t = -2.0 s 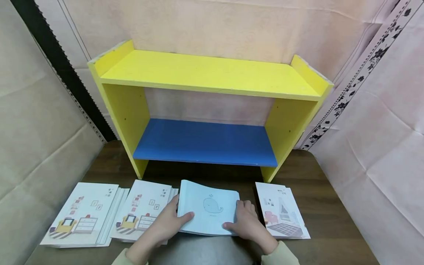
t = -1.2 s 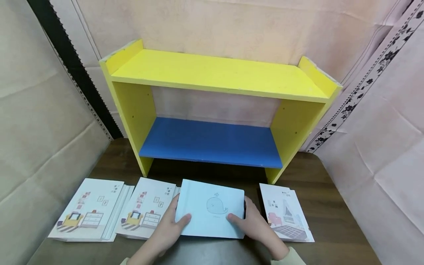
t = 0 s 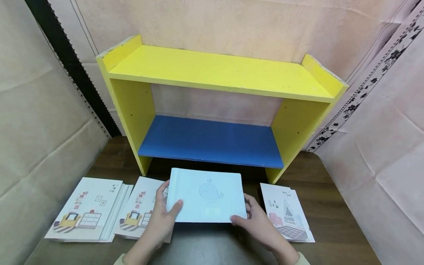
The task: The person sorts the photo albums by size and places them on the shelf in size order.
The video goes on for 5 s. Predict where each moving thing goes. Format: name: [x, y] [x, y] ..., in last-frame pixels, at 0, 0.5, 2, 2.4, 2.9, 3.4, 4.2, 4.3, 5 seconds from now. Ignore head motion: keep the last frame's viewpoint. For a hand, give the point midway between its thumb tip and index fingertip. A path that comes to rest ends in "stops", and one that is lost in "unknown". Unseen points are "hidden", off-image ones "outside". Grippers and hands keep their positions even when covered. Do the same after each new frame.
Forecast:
stack of light blue whale albums: [206, 196] [212, 187] [234, 120] [233, 109] [233, 90] [230, 78] [230, 69] stops
left hand: [174, 189] [181, 190] [187, 134] [184, 126] [183, 99] [187, 80] [190, 73] [190, 73] [187, 126]
right hand: [234, 205] [240, 196] [273, 145] [280, 137] [285, 111] [278, 91] [277, 86] [277, 86] [268, 135]

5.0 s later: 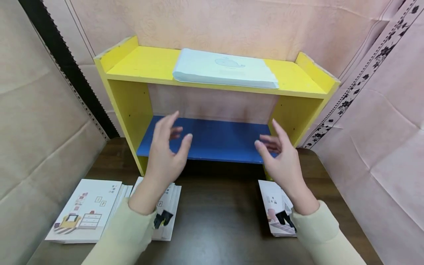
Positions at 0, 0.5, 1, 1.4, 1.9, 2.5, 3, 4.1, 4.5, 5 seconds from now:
stack of small albums with pink chair cover: [278, 208] [278, 208] [278, 208] [278, 208] [280, 208] [281, 207] [281, 207] [270, 205] [265, 194] [258, 185]
left hand: [185, 125] [207, 170] [236, 198] [251, 207] [262, 211] [268, 217] [268, 217] [255, 220] [249, 206] [243, 193]
right hand: [264, 132] [270, 177] [283, 194] [291, 200] [293, 207] [294, 209] [294, 205] [285, 199] [278, 192] [272, 183]

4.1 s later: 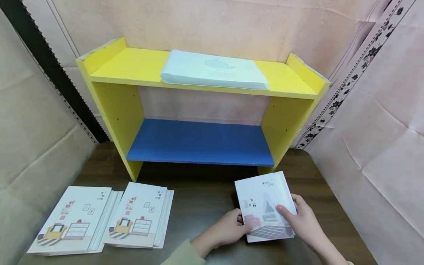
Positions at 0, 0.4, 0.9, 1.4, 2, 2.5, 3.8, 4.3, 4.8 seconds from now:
stack of small albums with pink chair cover: [264, 207] [258, 196] [251, 187] [246, 183] [241, 172] [244, 168] [248, 153] [249, 147] [249, 144]
left hand: [250, 223] [243, 208] [237, 196] [231, 188] [227, 178] [229, 179] [232, 161] [235, 156] [236, 155]
right hand: [279, 201] [272, 194] [266, 185] [260, 186] [256, 192] [260, 187] [263, 171] [264, 167] [263, 165]

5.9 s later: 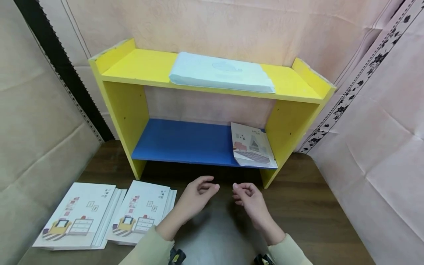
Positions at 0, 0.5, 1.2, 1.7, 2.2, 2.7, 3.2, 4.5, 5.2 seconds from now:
stack of white albums with yellow armchair cover: [142, 213] [142, 213] [142, 213] [145, 213] [153, 215] [163, 217] [182, 218] [203, 193] [201, 183]
left hand: [215, 182] [177, 193] [142, 198] [137, 199] [145, 201] [153, 201] [166, 203] [192, 202] [186, 188]
right hand: [234, 186] [203, 205] [186, 210] [181, 211] [181, 211] [184, 214] [194, 209] [215, 183] [211, 185]

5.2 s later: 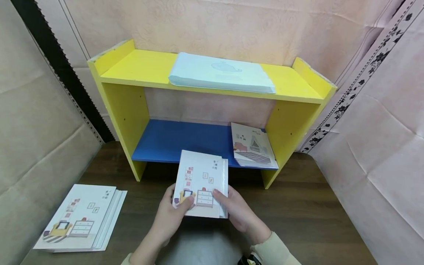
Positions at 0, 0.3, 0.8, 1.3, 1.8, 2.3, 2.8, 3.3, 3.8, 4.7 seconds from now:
stack of white albums with yellow armchair cover: [201, 184] [199, 175] [206, 168] [212, 161] [214, 151] [215, 146] [214, 143] stops
left hand: [187, 189] [185, 182] [191, 180] [196, 171] [200, 161] [201, 156] [202, 154] [203, 153] [196, 160] [147, 190]
right hand: [211, 186] [207, 197] [215, 189] [222, 180] [224, 171] [224, 166] [223, 165] [224, 164] [223, 170] [183, 193]

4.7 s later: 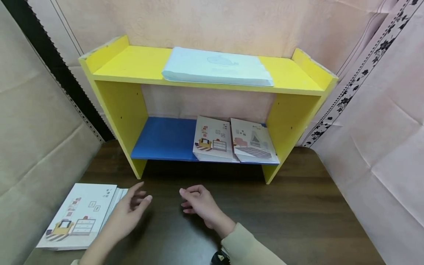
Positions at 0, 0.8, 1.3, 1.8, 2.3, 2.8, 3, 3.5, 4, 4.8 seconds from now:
stack of white albums with yellow armchair cover: [82, 216] [85, 216] [94, 217] [108, 219] [117, 219] [137, 218] [148, 219] [165, 213] [167, 205] [165, 182]
left hand: [146, 188] [82, 195] [88, 197] [97, 198] [105, 198] [121, 201] [128, 205] [143, 202] [143, 197] [152, 197]
right hand: [183, 191] [151, 203] [138, 208] [141, 209] [145, 208] [155, 208] [164, 203] [181, 197] [183, 192] [184, 173]

